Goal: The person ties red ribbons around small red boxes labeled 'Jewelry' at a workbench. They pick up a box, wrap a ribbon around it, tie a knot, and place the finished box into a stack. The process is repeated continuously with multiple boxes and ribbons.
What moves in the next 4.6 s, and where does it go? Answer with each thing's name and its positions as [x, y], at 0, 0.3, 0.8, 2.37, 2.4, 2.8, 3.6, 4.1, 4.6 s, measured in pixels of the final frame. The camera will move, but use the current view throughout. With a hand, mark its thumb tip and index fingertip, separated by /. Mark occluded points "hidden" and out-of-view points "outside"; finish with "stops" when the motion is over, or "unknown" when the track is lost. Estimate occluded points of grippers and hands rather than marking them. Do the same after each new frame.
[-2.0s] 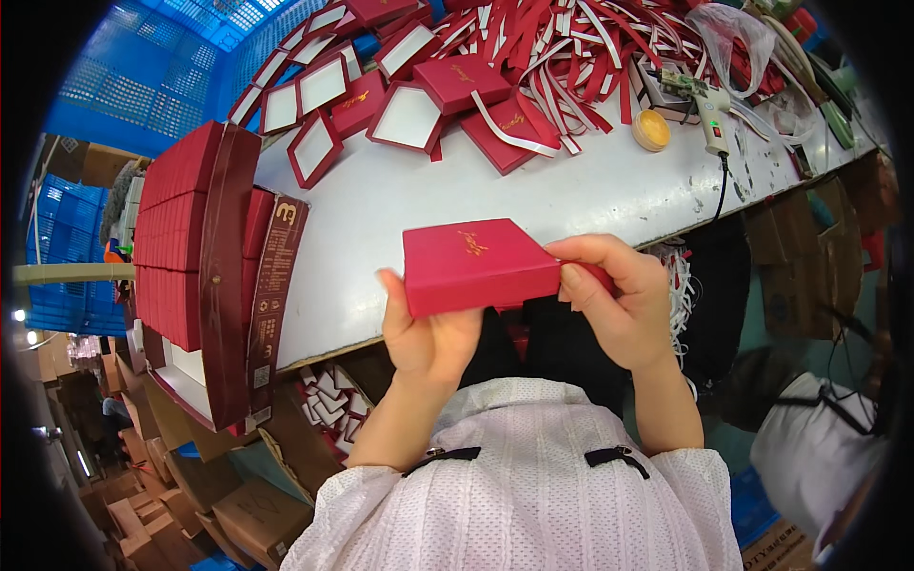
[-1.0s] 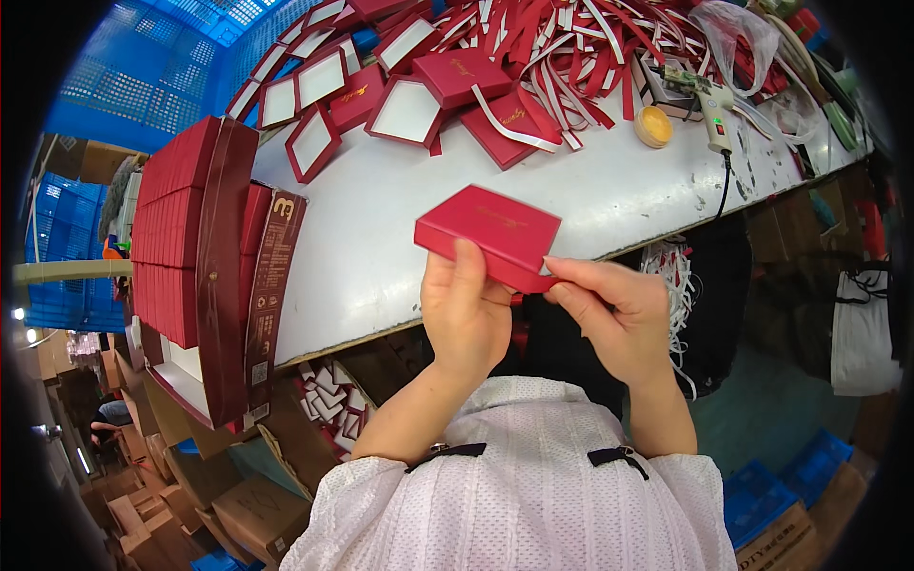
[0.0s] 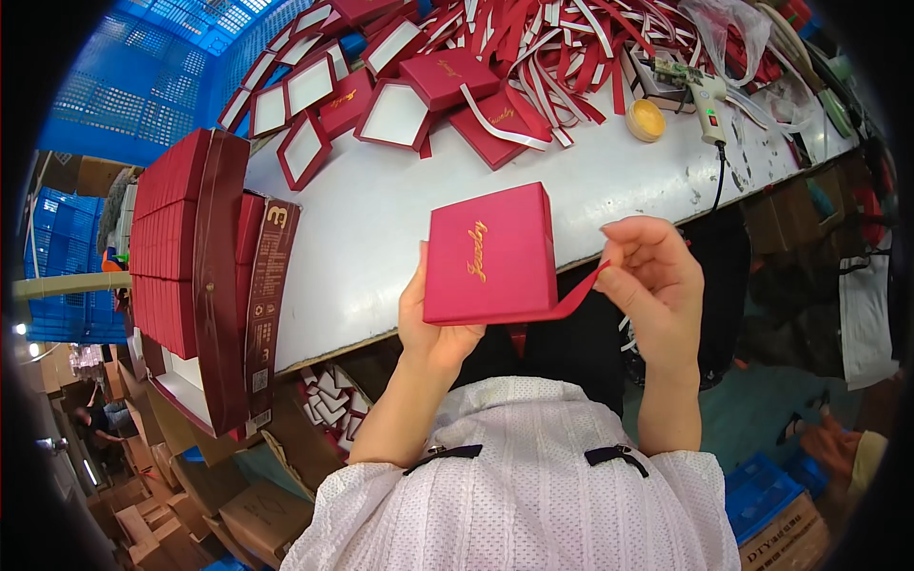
red Jewelry box lid: [490, 256] [510, 286] [504, 270] [177, 322] [177, 320] [185, 317] hidden hidden hidden
red ribbon strip: [567, 305] [554, 296] [543, 268] hidden hidden hidden hidden hidden hidden
red ribbon strip: [493, 130] [493, 130] [493, 130] [466, 318] [464, 324] [411, 339] [496, 286] [512, 293] [529, 292]
left hand: [418, 245]/[459, 229] [460, 246]/[517, 230] [465, 259]/[463, 220] [154, 345]/[166, 354] [158, 344]/[170, 355] [192, 328]/[155, 318] [502, 293]/[524, 293] [521, 308]/[525, 318] [417, 319]/[432, 311]
right hand: [604, 274]/[609, 232] [565, 299]/[583, 254] [541, 270]/[547, 234] [468, 255]/[473, 257] [465, 266]/[470, 266] [440, 320]/[445, 324] [543, 293]/[538, 273] [537, 313]/[546, 307] [687, 257]/[685, 250]

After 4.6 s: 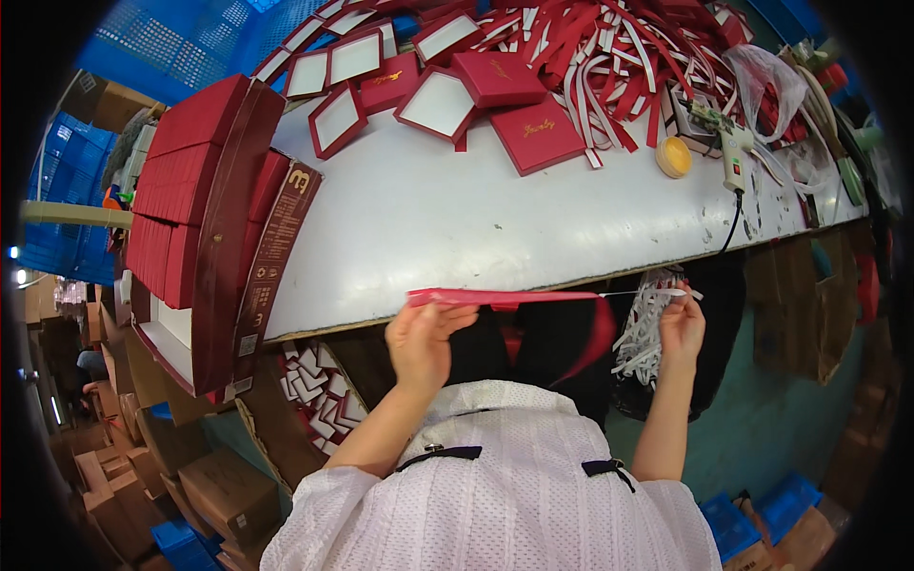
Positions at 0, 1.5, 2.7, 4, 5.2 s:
red Jewelry box lid: [337, 120] [414, 163] [484, 258] [407, 239] [478, 251]
red ribbon strip: [550, 297] [591, 295] [528, 307] [492, 272] [527, 290]
left hand: [429, 306]/[446, 301] [341, 180]/[371, 154] [441, 265]/[492, 241] [369, 257]/[385, 224] [431, 233]/[463, 226]
right hand: [688, 293]/[687, 287] [586, 323]/[573, 329] [542, 328]/[554, 340] [558, 271]/[557, 251] [549, 302]/[540, 264]

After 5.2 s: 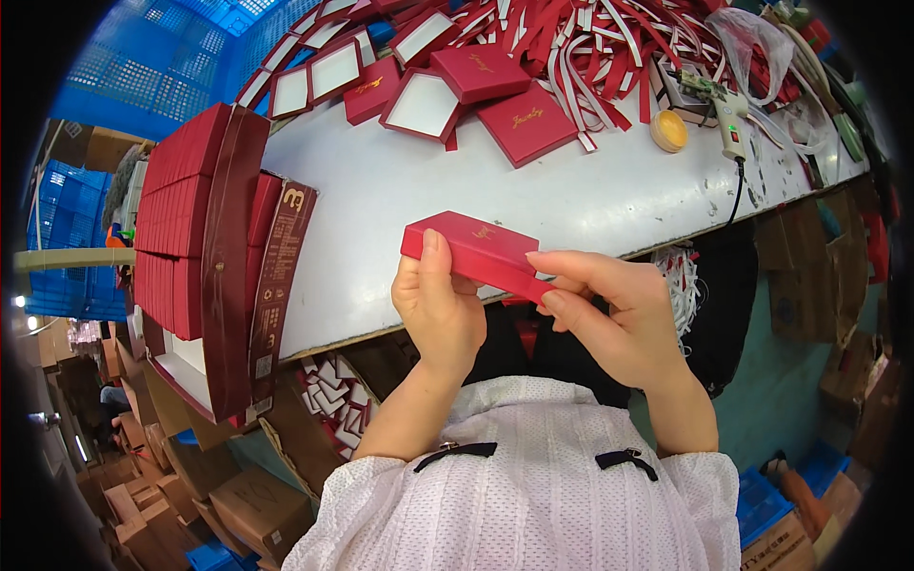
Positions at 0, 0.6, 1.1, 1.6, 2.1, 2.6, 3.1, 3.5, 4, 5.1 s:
red Jewelry box lid: [474, 253] [471, 240] [477, 225] [466, 226] [483, 240] [492, 242] [505, 238] [499, 245] [527, 282] [455, 319]
red ribbon strip: [528, 288] [532, 276] [533, 268] [528, 269] [527, 267] [534, 265] [551, 263] [584, 271] [576, 287] hidden
left hand: [424, 241]/[456, 229] [409, 253]/[452, 235] [482, 236]/[482, 213] [491, 266]/[470, 231] [405, 240]/[430, 226] [448, 245]/[482, 224] [418, 238]/[461, 219] [416, 248]/[458, 227] [482, 239]/[539, 229] [420, 325]/[417, 332]
right hand: [552, 297]/[539, 259] [572, 280]/[562, 247] [562, 280]/[554, 252] [558, 275]/[548, 243] [598, 263]/[585, 236] [580, 267]/[569, 245] [596, 247]/[599, 224] [622, 260]/[631, 213] [587, 298]/[607, 253] [605, 122]/[610, 120]

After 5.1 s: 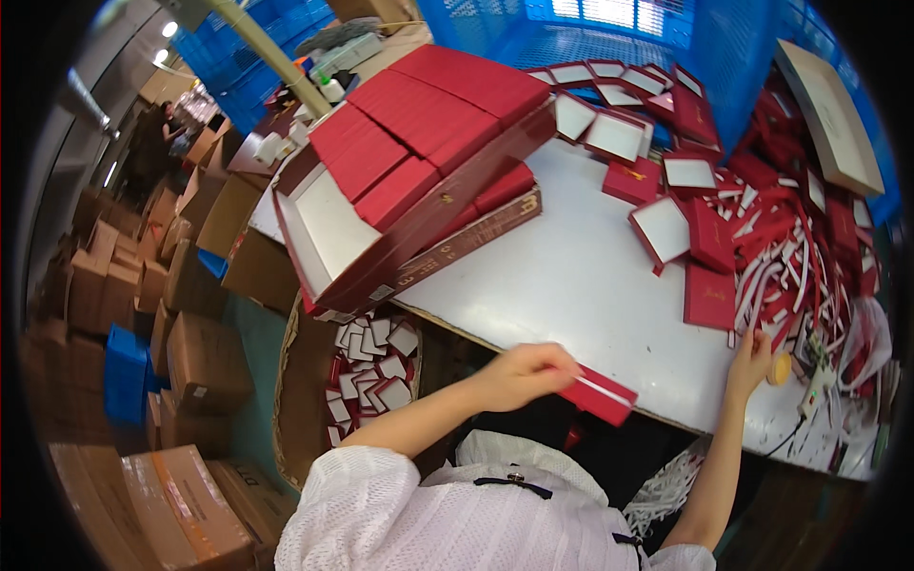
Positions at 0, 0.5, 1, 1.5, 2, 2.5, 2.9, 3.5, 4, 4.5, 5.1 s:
red Jewelry box lid: [596, 393] [356, 221] [305, 235] [354, 248] [395, 210] [396, 195] [344, 248] [405, 198] hidden hidden hidden
red ribbon strip: [756, 314] [773, 361] [707, 375] [684, 439] [668, 415] [663, 423] [656, 422] [664, 422] [572, 408] [632, 369] [646, 392]
left hand: [568, 377]/[561, 380] [301, 220]/[313, 230] [255, 227]/[277, 231] [337, 240]/[339, 259] [394, 201]/[355, 184] [399, 199]/[362, 188] [348, 262]/[327, 261] [397, 201]/[340, 154] [535, 344]/[537, 317] [624, 382]/[629, 385] [583, 358]/[595, 348]
right hand: [748, 331]/[751, 331] [748, 395]/[754, 395] [762, 433]/[770, 435] [750, 415]/[760, 414] [723, 416]/[729, 411] [715, 417]/[721, 415] [711, 411]/[714, 411] [715, 426]/[720, 424] [611, 388]/[616, 352] [642, 387]/[654, 378] [734, 451]/[731, 441]

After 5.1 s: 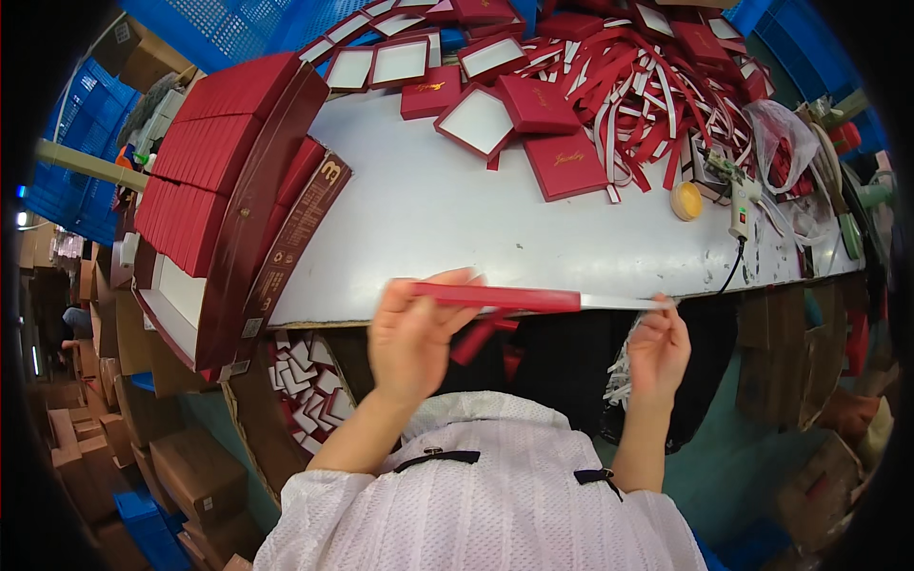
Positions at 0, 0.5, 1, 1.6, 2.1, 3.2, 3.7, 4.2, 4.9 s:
red Jewelry box lid: [477, 121] [477, 121] [477, 121] [486, 191] [540, 328] [523, 280] [519, 268] [536, 285] [551, 286]
red ribbon strip: [514, 300] [485, 410] [646, 374] [621, 298] [639, 274] [553, 334] [548, 318] [570, 320] [577, 315]
white ribbon backing strip: [624, 303] [665, 328] hidden hidden hidden hidden hidden hidden hidden
left hand: [423, 299]/[427, 282] [397, 353]/[412, 336] [529, 204]/[514, 163] [404, 197]/[460, 188] [493, 311]/[533, 315] [525, 312]/[533, 280] [435, 265]/[464, 244] [473, 285]/[513, 262] [447, 256]/[509, 244]
right hand: [676, 307]/[667, 299] [677, 337]/[688, 319] [719, 340]/[686, 339] [608, 302]/[590, 310] [609, 283]/[611, 284] [565, 356]/[584, 373] [613, 328]/[608, 297] [589, 319]/[585, 293] [607, 313]/[605, 291]

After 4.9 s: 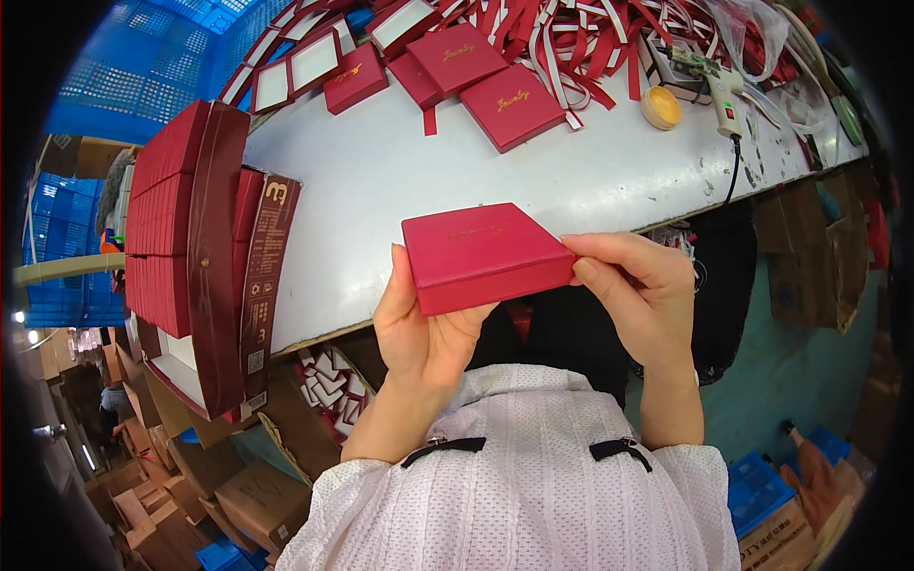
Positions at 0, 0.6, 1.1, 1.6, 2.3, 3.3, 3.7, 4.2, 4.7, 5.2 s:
red Jewelry box lid: [486, 256] [482, 229] [485, 243] [513, 271] [490, 277] [198, 363] [187, 372] stops
red ribbon strip: [543, 276] [542, 256] [576, 265] [558, 281] [493, 278] hidden hidden hidden hidden hidden
red ribbon strip: hidden hidden hidden hidden hidden [532, 59] [435, 295] [511, 325] [516, 332] [569, 275]
left hand: [382, 249]/[439, 216] [394, 231]/[431, 215] [407, 241]/[443, 222] [468, 236]/[519, 224] [502, 276]/[480, 244] [196, 381]/[205, 388] [438, 319]/[428, 283] [492, 288]/[499, 291] [507, 266]/[517, 264] [504, 272]/[513, 271]
right hand: [581, 262]/[571, 237] [595, 250]/[590, 224] [609, 262]/[619, 219] [571, 285]/[586, 257] [519, 236]/[505, 232] [559, 84]/[553, 69] [456, 292]/[443, 254] [510, 300]/[520, 233] [543, 272]/[536, 245] [621, 246]/[619, 244]

